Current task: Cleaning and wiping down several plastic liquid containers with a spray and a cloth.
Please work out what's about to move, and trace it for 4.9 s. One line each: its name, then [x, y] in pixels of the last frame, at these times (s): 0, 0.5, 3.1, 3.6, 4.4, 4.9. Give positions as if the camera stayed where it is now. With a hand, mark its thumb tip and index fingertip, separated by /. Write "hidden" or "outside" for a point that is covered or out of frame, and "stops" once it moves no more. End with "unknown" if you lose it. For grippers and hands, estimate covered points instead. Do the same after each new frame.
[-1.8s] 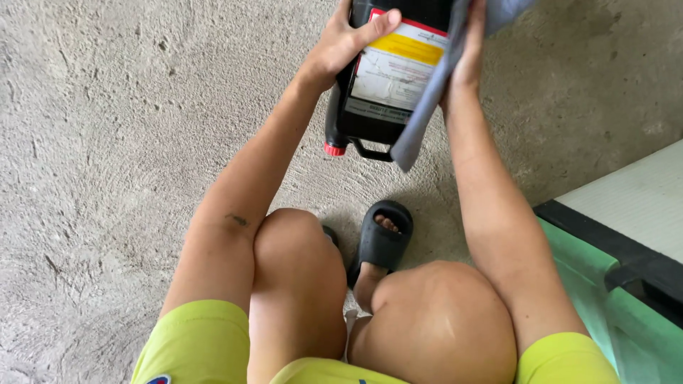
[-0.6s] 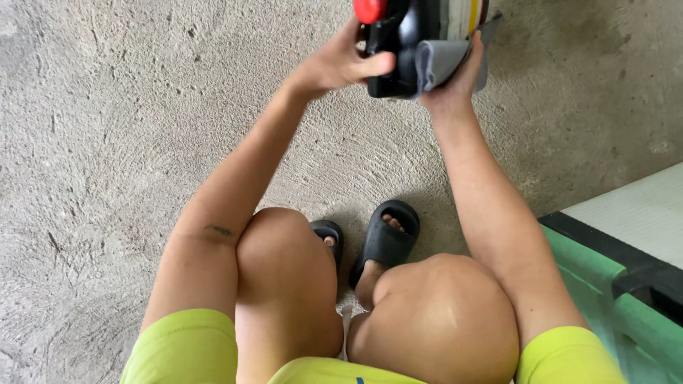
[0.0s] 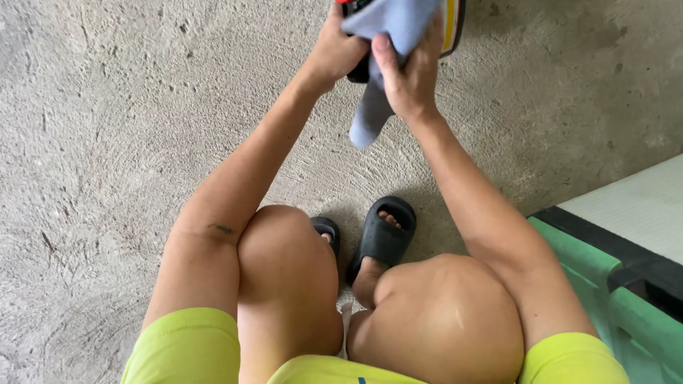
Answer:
large black coolant jug with red cap: [400, 32] [382, 47] hidden [366, 52] [362, 64] [361, 51]
blue-gray cloth: [390, 45] [395, 69] [372, 83] [405, 67] [372, 36] [411, 27]
left hand: [370, 36]/outside [360, 48]/outside unknown
right hand: [386, 36]/outside outside [384, 2]/[381, 12] [432, 9]/[419, 31] [366, 47]/outside [398, 27]/[393, 16]

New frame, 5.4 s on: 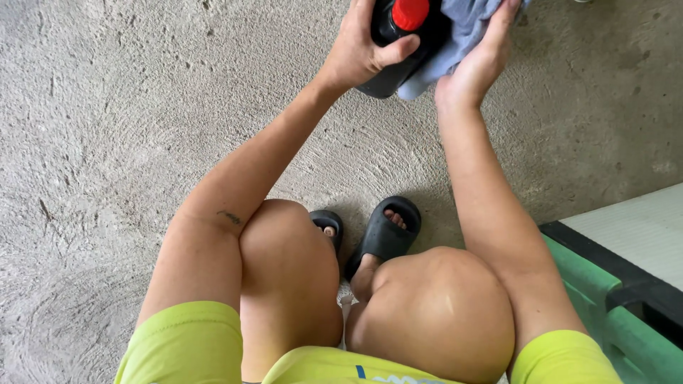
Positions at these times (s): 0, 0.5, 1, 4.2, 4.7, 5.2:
large black coolant jug with red cap: [403, 48] [403, 47] [408, 49] [415, 27] [433, 54] [451, 63]
blue-gray cloth: [459, 37] [457, 33] [484, 31] [488, 44] [495, 72] [410, 150]
left hand: [417, 50]/outside [426, 15]/outside outside/[407, 5] outside unknown
right hand: [505, 6]/outside [476, 10]/[463, 1] [445, 40]/[453, 36] [517, 40]/[500, 8] [507, 59]/[471, 35] [513, 51]/[469, 39]

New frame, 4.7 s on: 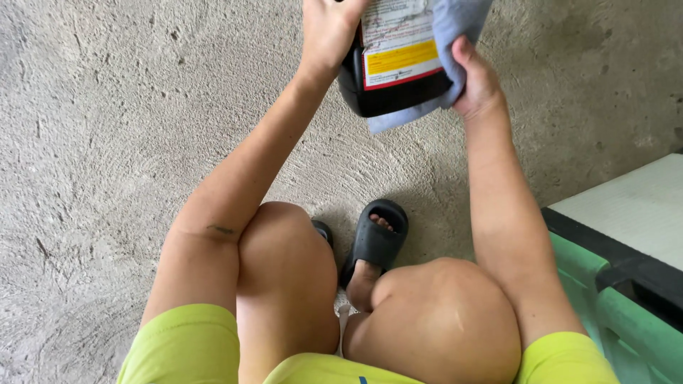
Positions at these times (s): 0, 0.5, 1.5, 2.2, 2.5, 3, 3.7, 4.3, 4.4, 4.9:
large black coolant jug with red cap: [397, 45] [411, 49] [381, 45] [350, 18] [377, 13] [403, 17] [477, 4] outside stops
blue-gray cloth: [454, 53] [381, 138] [462, 17] [381, 40] [438, 19] [381, 77] [466, 68] [488, 67] stops
right hand: [462, 39]/[431, 22] [467, 31]/[424, 25] outside [392, 55]/[393, 34] [483, 3]/outside [426, 52]/[398, 46] [495, 56]/[488, 58] [509, 43]/[521, 37] [525, 17]/[531, 16] outside

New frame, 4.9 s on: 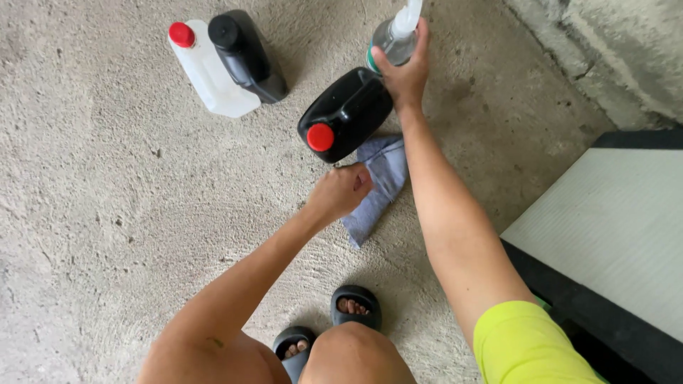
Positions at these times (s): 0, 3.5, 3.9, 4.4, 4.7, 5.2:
clear spray bottle with green label: [394, 43] [210, 183] [210, 183] [210, 183] [210, 183] [232, 163]
small black motor oil bottle: [248, 59] [198, 146] [203, 176] [224, 166] [239, 149] [241, 141]
white plastic jug with red cap: [211, 70] [211, 70] [167, 176] [163, 184] [176, 165] [176, 165]
left hand: [369, 184]/[365, 186] [186, 178]/[174, 177] [190, 178]/[177, 177] [230, 167]/[182, 141] [239, 160]/[212, 117] [249, 138]/[226, 112]
right hand: [372, 52]/[416, 17] [194, 120]/[197, 106] [225, 168]/[198, 150] [236, 172]/[206, 142] [307, 138]/[306, 131] [276, 114]/[283, 90]

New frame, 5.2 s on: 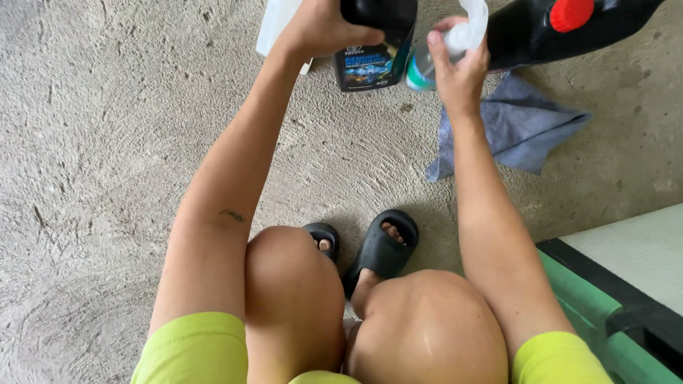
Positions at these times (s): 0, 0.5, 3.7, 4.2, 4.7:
clear spray bottle with green label: [440, 55] [408, 105] [434, 151] [441, 110] [439, 44]
small black motor oil bottle: [374, 43] [382, 42] hidden hidden [387, 56]
left hand: [379, 46]/[373, 0] [397, 33]/[386, 13] unknown
right hand: [429, 35]/[450, 12] [397, 78]/[408, 47] [420, 117]/[427, 100] [435, 81]/[457, 50] [417, 28]/[438, 22]

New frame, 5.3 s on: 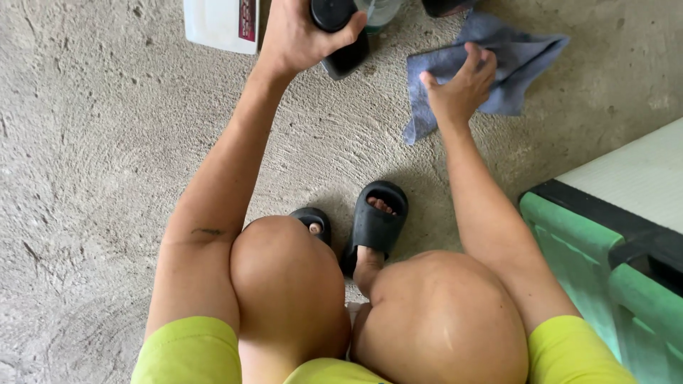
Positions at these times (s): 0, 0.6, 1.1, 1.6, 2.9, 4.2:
blue-gray cloth: [493, 69] [459, 85] [377, 110] [309, 55] outside [264, 92]
small black motor oil bottle: [341, 37] [356, 67] [344, 56] hidden [297, 62] hidden
left hand: [363, 27]/outside [378, 67]/[370, 37] [364, 34]/[346, 21] unknown
right hand: [423, 77]/[466, 47] [453, 71]/[469, 68] [396, 96]/[393, 57] [313, 61]/outside outside [288, 59]/outside

